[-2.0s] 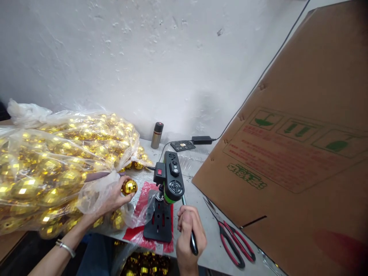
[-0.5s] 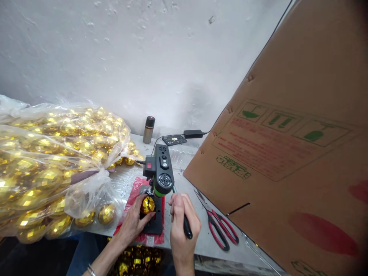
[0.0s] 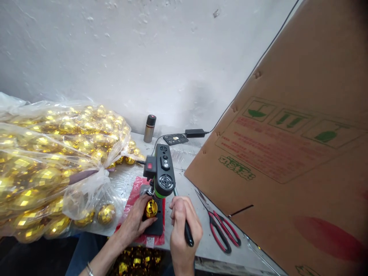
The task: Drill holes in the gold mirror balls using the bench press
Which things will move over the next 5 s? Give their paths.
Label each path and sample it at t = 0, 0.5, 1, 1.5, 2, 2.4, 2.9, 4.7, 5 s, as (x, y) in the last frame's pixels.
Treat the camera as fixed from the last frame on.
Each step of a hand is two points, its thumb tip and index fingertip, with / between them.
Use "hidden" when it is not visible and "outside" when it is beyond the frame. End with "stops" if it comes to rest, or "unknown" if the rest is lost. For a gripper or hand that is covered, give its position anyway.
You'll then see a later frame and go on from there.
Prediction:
gold mirror ball: hidden hidden hidden hidden hidden hidden hidden (133, 165) (135, 185)
drill press lever with black grip: (187, 231) (186, 231) (186, 231) (185, 233) (178, 241) (178, 241) (177, 240) hidden (180, 229)
left hand: (152, 217)/(152, 199) (155, 217)/(153, 198) (154, 225)/(154, 203) (155, 217)/(154, 201) (155, 217)/(153, 202) (154, 217)/(153, 201) (156, 217)/(153, 201) (135, 160)/(134, 161) (137, 166)/(134, 164)
right hand: (179, 201)/(169, 218) (179, 202)/(168, 216) (180, 202)/(169, 217) (179, 204)/(167, 218) (173, 217)/(163, 226) stops

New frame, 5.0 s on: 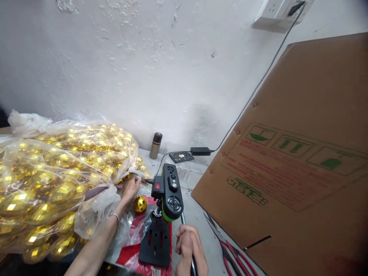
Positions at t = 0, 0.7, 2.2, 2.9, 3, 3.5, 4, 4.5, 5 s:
gold mirror ball: (140, 204) (135, 204) (151, 227) (156, 229) (157, 229) (157, 231) stops
drill press lever with black grip: (191, 259) (194, 262) (197, 260) (198, 261) (197, 261) (196, 263) (190, 273) stops
left hand: (144, 183)/(140, 181) (140, 207)/(139, 198) (153, 236)/(151, 215) (155, 238)/(157, 219) (155, 238)/(158, 219) (159, 238)/(157, 220) (161, 242)/(158, 223) stops
right hand: (187, 232)/(174, 250) (188, 230)/(176, 246) (190, 225)/(179, 244) (190, 227)/(179, 245) (191, 227)/(179, 245) (189, 230)/(176, 241) (186, 245)/(172, 254) (183, 246)/(172, 257) (183, 247)/(172, 257)

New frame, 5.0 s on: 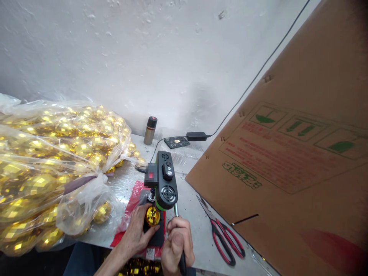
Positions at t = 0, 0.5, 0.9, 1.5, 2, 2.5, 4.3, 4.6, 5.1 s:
gold mirror ball: (102, 212) (102, 212) (102, 212) (102, 212) (101, 223) hidden (153, 211) (152, 216) (151, 215)
drill press lever with black grip: (182, 258) (181, 256) (174, 253) (194, 241) (187, 251) (185, 251) (187, 254) (187, 254) (182, 256)
left hand: (155, 224)/(152, 207) (155, 222)/(152, 206) (153, 220)/(150, 204) (151, 226)/(149, 208) (114, 197)/(119, 194) unknown
right hand: (177, 232)/(166, 242) (178, 230)/(165, 238) (174, 232)/(162, 237) (185, 214)/(173, 232) (181, 218)/(170, 236) (181, 220)/(169, 233) (180, 222)/(169, 236) (181, 223)/(168, 235) (178, 227)/(167, 239)

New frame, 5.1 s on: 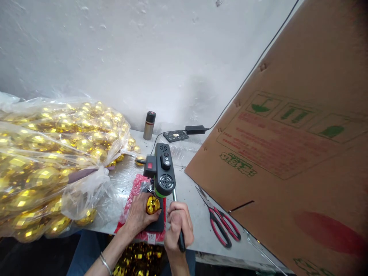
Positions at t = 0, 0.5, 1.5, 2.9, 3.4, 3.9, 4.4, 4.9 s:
gold mirror ball: (140, 160) (140, 160) (140, 160) (140, 163) (137, 201) (152, 205) stops
drill press lever with black grip: (181, 237) (181, 239) (179, 237) hidden (189, 230) (190, 229) (186, 235) (181, 239)
left hand: (156, 210)/(153, 200) (156, 211)/(153, 201) (156, 210)/(154, 200) (146, 165)/(147, 161) (139, 195)/(140, 194) (152, 209)/(148, 196) (154, 211)/(154, 198) (154, 212)/(154, 200)

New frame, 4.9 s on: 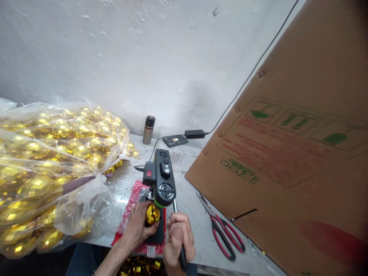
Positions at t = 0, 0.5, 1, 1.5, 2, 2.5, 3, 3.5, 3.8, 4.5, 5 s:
gold mirror ball: (152, 215) (152, 215) (152, 216) (151, 215) (151, 216) (148, 234) hidden hidden hidden hidden hidden
gold mirror ball: hidden hidden hidden hidden hidden hidden hidden (127, 168) (133, 191) (148, 211) (147, 213)
drill press lever with black grip: (182, 254) (181, 254) (181, 254) (181, 253) (174, 249) (193, 239) (187, 243) (183, 247) (191, 241) (188, 245) (189, 246)
left hand: (153, 221)/(153, 208) (153, 221)/(154, 206) (153, 221)/(153, 206) (153, 220)/(153, 205) (155, 219)/(153, 205) (150, 241)/(150, 214) unknown
right hand: (177, 226)/(165, 235) (176, 227)/(163, 234) (177, 227)/(165, 235) (177, 225)/(165, 235) (173, 229)/(161, 234) (183, 210)/(172, 225) unknown

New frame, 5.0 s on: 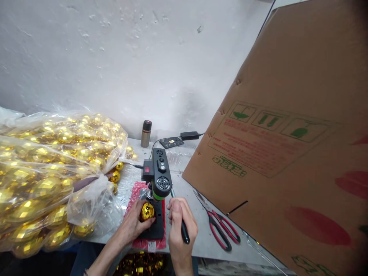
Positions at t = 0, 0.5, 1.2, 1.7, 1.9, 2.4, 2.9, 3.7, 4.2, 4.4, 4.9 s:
gold mirror ball: (119, 166) (119, 166) (119, 166) (119, 166) (119, 166) (119, 166) (119, 166) (119, 166) (133, 178) (133, 180) (135, 215)
drill press lever with black grip: (183, 228) (186, 223) (184, 231) (179, 239) (179, 240) (178, 241) (178, 238) (185, 228) (183, 233) stops
left hand: (151, 217)/(150, 203) (151, 212)/(149, 199) (155, 218)/(154, 206) (155, 220)/(154, 208) (155, 221)/(154, 205) (155, 220)/(154, 207) (156, 220)/(155, 206) (150, 227)/(146, 199) (135, 182)/(135, 174) (137, 183)/(134, 175) (138, 223)/(138, 205)
right hand: (178, 202)/(167, 215) (178, 196)/(170, 215) (177, 203)/(167, 216) (174, 215)/(164, 226) (174, 217)/(164, 227) (173, 217)/(164, 226) (173, 217)/(164, 230) (178, 201)/(167, 214) (175, 207)/(165, 219) (175, 207)/(165, 219) (175, 208)/(166, 223)

